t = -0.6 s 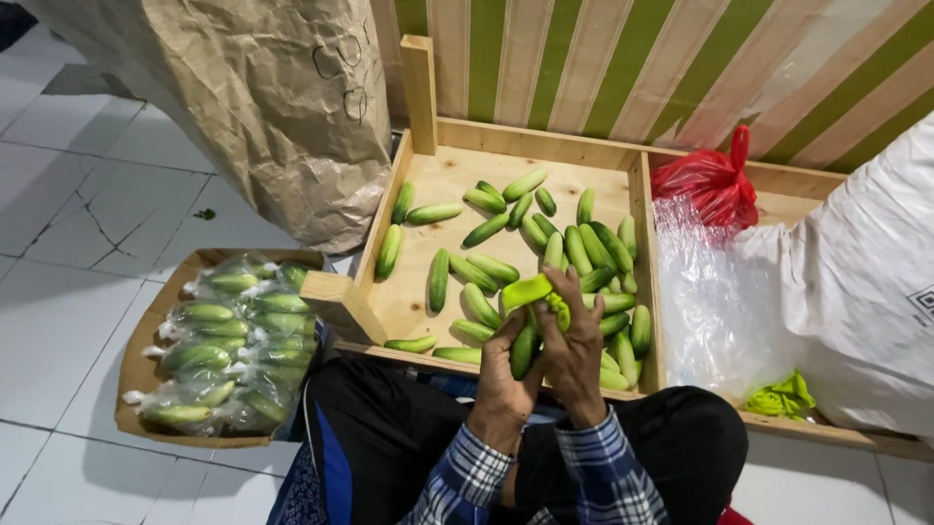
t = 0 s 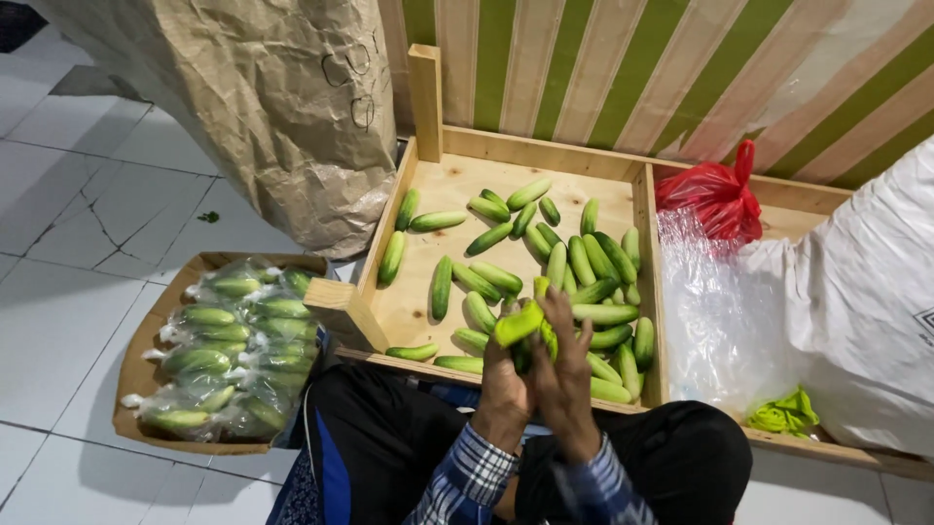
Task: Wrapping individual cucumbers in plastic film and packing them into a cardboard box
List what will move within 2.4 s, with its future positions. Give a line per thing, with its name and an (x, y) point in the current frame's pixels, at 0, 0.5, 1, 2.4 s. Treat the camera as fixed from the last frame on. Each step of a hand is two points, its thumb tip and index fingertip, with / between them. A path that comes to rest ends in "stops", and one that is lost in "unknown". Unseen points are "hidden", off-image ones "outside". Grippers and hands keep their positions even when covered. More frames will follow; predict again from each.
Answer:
dark green cucumber: (522, 351) (523, 339) (519, 342) (533, 327)
lime green cloth: (522, 322) (528, 286) (513, 307) (533, 281)
right hand: (530, 337)/(533, 296) (536, 300)/(536, 270) (520, 316)/(515, 280) (543, 296)/(542, 263)

